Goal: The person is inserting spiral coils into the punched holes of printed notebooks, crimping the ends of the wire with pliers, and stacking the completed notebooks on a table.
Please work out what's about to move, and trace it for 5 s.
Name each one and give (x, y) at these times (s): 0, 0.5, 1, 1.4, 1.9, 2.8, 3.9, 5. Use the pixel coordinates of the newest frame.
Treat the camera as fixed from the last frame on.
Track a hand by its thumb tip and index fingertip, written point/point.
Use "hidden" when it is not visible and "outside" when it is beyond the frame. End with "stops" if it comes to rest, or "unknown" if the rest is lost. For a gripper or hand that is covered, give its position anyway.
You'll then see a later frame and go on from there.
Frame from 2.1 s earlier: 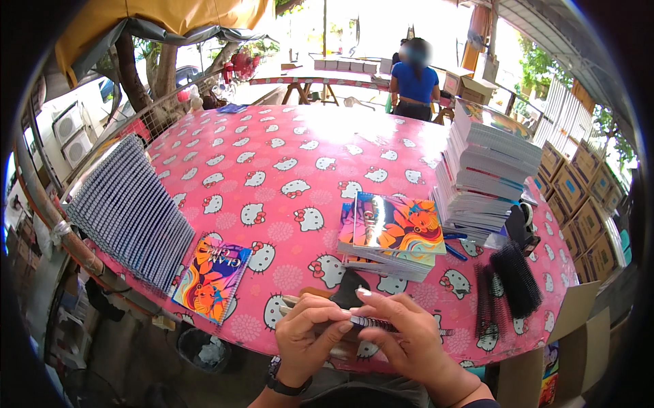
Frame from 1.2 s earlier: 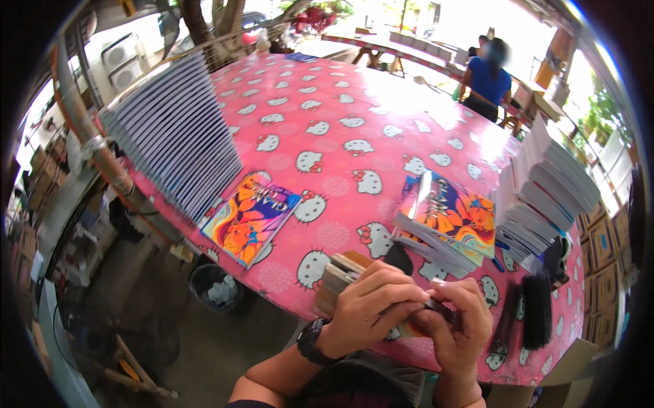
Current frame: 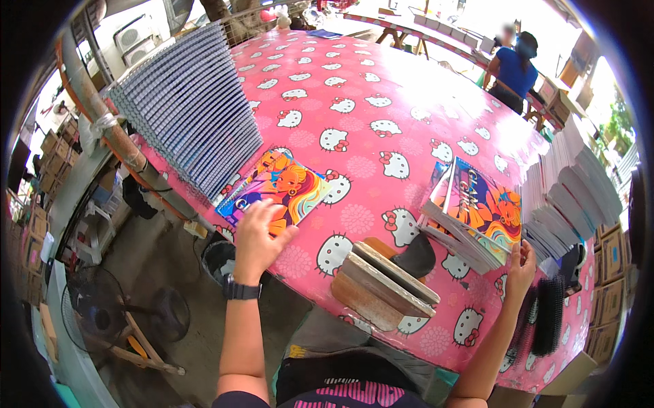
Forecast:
Glam Girl notebook: (485, 207) (498, 215) (426, 263) (379, 270) (341, 269) (385, 272) (391, 269) (385, 270)
black rubber pad: (415, 256) (415, 256) (415, 256) (415, 256) (415, 256) (415, 256) (415, 256) (442, 276)
black spiral coil: hidden hidden hidden hidden (522, 325) (483, 308) (475, 319) (463, 333)
black spiral coil: (337, 220) (299, 196) (293, 210) stops
left hand: (294, 232)/(279, 208) (297, 224)/(271, 187) (371, 253)/(371, 216) (347, 247)/(333, 191) (292, 223)/(310, 216) (434, 315)/(434, 282) (443, 309)/(450, 299) (446, 324)/(457, 302)
right hand: (517, 245)/(522, 243) (523, 249)/(525, 248) (441, 314)/(456, 297) (422, 336)/(466, 262) (514, 307)/(525, 303) (483, 315)/(481, 296) (468, 320)/(469, 312) (427, 305)/(434, 274)

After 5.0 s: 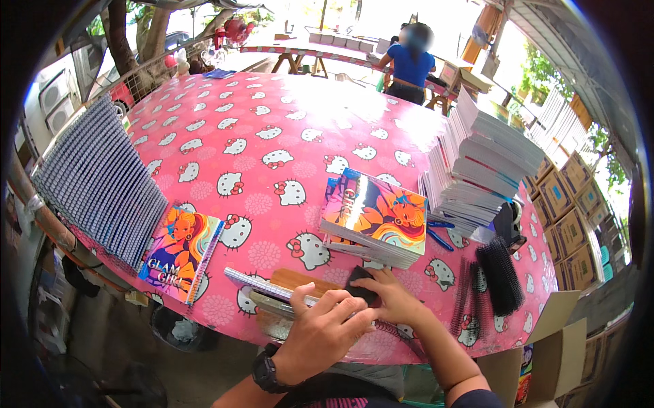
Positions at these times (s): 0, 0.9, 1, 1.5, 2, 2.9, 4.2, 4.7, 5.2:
Glam Girl notebook: (291, 298) (293, 295) (293, 294) (288, 296) (291, 292) (312, 297) (363, 321) (307, 297) (169, 239)
black rubber pad: (362, 284) (407, 304) (373, 284) (358, 274) (340, 271) (321, 254) (323, 266) stops
black spiral coil: (393, 333) (391, 314) (381, 319) (344, 312) (331, 303) (330, 300) (421, 333) (302, 290) (196, 265)
left hand: (372, 329)/(374, 306) (342, 317)/(342, 287) (338, 315)/(335, 282) (335, 310)/(321, 275) (284, 295)/(222, 247) (274, 284)/(255, 257) (315, 330)/(295, 316) (246, 272)/(240, 264) (203, 191)/(198, 192)
right hand: (359, 313)/(356, 283) (442, 308)/(398, 301) (383, 306)/(370, 285) (358, 285)/(360, 264) (335, 285)/(342, 254) (316, 263)/(325, 247) (326, 349)/(321, 322) (375, 317)/(421, 238) (412, 267)/(411, 253)

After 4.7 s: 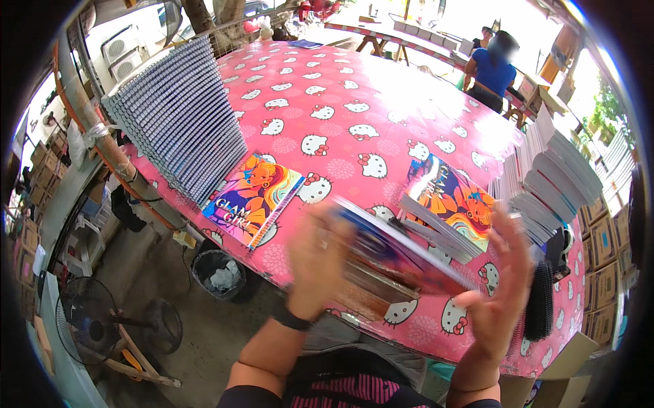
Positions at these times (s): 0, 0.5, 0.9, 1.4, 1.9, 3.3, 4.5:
Glam Girl notebook: (399, 253) (247, 183) (253, 189) (258, 196) stops
Glam Girl notebook: (453, 201) (453, 201) (452, 203) (480, 208) (379, 252) (350, 258) (378, 266)
black spiral coil: (407, 240) (273, 212) (279, 212) stops
black spiral coil: hidden hidden hidden hidden hidden (496, 312) (468, 314)
left hand: (340, 220)/(334, 213) (291, 145)/(285, 145) (311, 186)/(309, 167) (390, 201)/(375, 154) (319, 239)/(317, 220) (321, 206)/(338, 216) (437, 310)/(440, 285)
right hand: (455, 283)/(506, 222) (475, 260)/(477, 248) (484, 230)/(483, 231) (510, 257)/(519, 249) (419, 295)/(427, 276) (507, 292)/(512, 286) (460, 317)/(462, 298)

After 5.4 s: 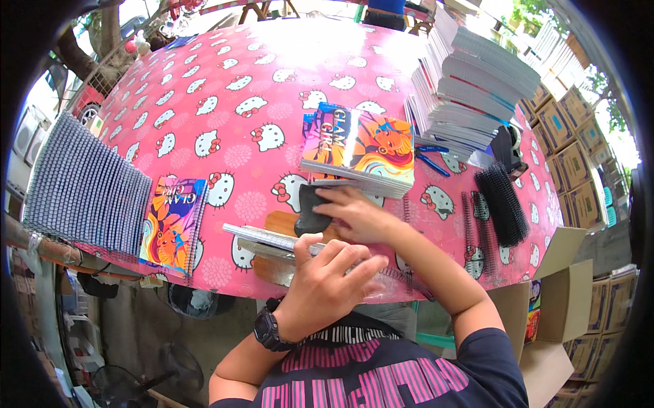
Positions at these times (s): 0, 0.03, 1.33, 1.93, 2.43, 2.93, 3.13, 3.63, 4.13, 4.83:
Glam Girl notebook: (291, 245) (290, 245) (293, 250) (293, 255) (282, 257) (307, 244) (312, 239) (321, 236) (343, 245) (312, 214)
black rubber pad: (313, 209) (310, 209) (369, 229) (342, 259) (313, 241) (305, 212) (298, 211) (299, 201) hidden hidden
black spiral coil: (393, 277) (393, 278) (384, 272) (394, 281) (348, 276) (346, 248) (347, 244) (334, 228) (346, 224) (320, 182)
left hand: (373, 280)/(371, 268) (372, 280)/(370, 268) (345, 269)/(336, 230) (302, 263)/(289, 222) (260, 251)/(216, 211) (257, 237)/(235, 209) (255, 234)/(239, 209) (252, 228)/(246, 208) (332, 246)/(321, 224) (215, 219)/(212, 207)
right hand: (341, 221)/(327, 205) (336, 221)/(320, 207) (406, 272)/(378, 247) (355, 257)/(338, 240) (337, 253)/(323, 236) (323, 219)/(317, 204) (314, 217)/(307, 203) (308, 224)/(303, 200) (337, 251)/(350, 195) (393, 193)/(409, 124)

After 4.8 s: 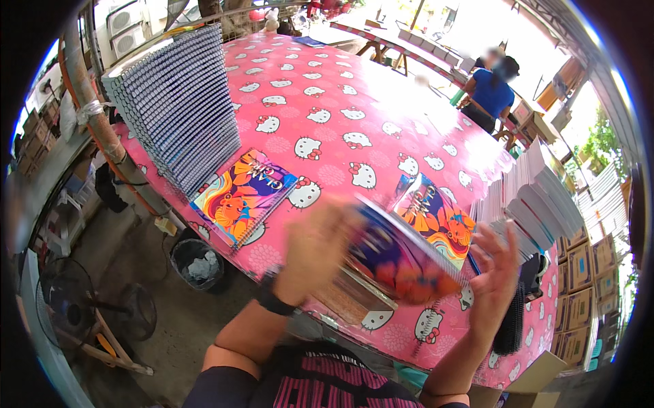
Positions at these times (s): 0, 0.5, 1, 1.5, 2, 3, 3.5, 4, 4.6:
Glam Girl notebook: (401, 257) (243, 195) stops
Glam Girl notebook: (437, 216) (437, 221) (419, 253) (383, 251) (331, 250) (316, 261) (342, 269) (355, 267) (358, 267)
black spiral coil: (414, 237) (268, 213) stops
black spiral coil: hidden hidden hidden hidden (504, 323) (473, 328) (475, 321) (447, 308) (437, 313)
left hand: (342, 219)/(343, 208) (200, 202)/(184, 196) (346, 235)/(346, 211) (322, 232)/(318, 231) (303, 211)/(305, 203) (295, 215)/(303, 210) (348, 247)/(338, 207) (403, 298)/(415, 291) (408, 309)/(423, 296)
right hand: (475, 268)/(498, 228) (461, 244)/(468, 242) (449, 291)/(478, 273) (407, 296)/(421, 280) (398, 299)/(408, 278) (461, 294)/(477, 293) (495, 300)/(501, 295) (421, 309)/(424, 298) (425, 315)/(428, 283)

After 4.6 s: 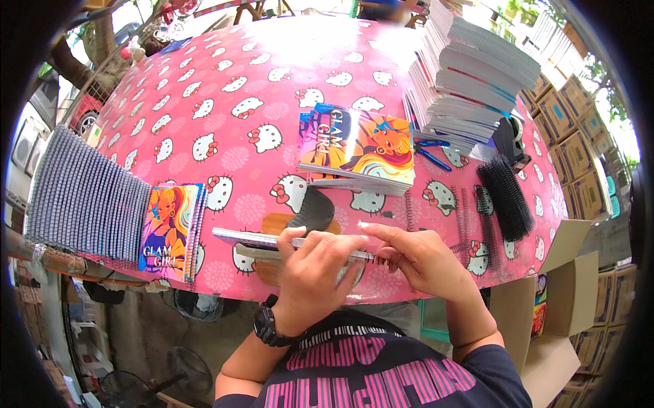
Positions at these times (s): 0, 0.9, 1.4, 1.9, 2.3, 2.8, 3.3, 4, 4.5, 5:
Glam Girl notebook: (286, 243) (282, 241) (280, 243) (286, 245) (274, 244) (302, 246) (310, 242) (314, 242) (307, 254) (328, 269)
black rubber pad: (314, 211) (370, 221) (380, 254) (345, 216) (350, 240) (321, 220) (308, 207) (279, 214) (294, 220) (308, 226)
black spiral coil: (388, 259) (386, 262) (410, 280) (367, 267) (368, 271) (329, 269) (318, 259) (296, 259) (294, 256) (340, 268)
left hand: (359, 263)/(365, 244) (369, 262)/(365, 242) (343, 264)/(332, 233) (325, 260)/(306, 213) (316, 259)/(296, 217) (267, 241)/(229, 215) (248, 238)/(240, 219) (245, 238)/(242, 218) (287, 244)/(281, 227) (348, 268)/(338, 263)
right hand: (386, 258)/(366, 223) (367, 252)/(366, 216) (399, 250)/(370, 231) (362, 233)/(356, 214) (351, 244)/(336, 222) (341, 233)/(328, 213) (323, 230)/(316, 210) (295, 233)/(279, 218) (342, 274)/(324, 217) (349, 278)/(356, 235)

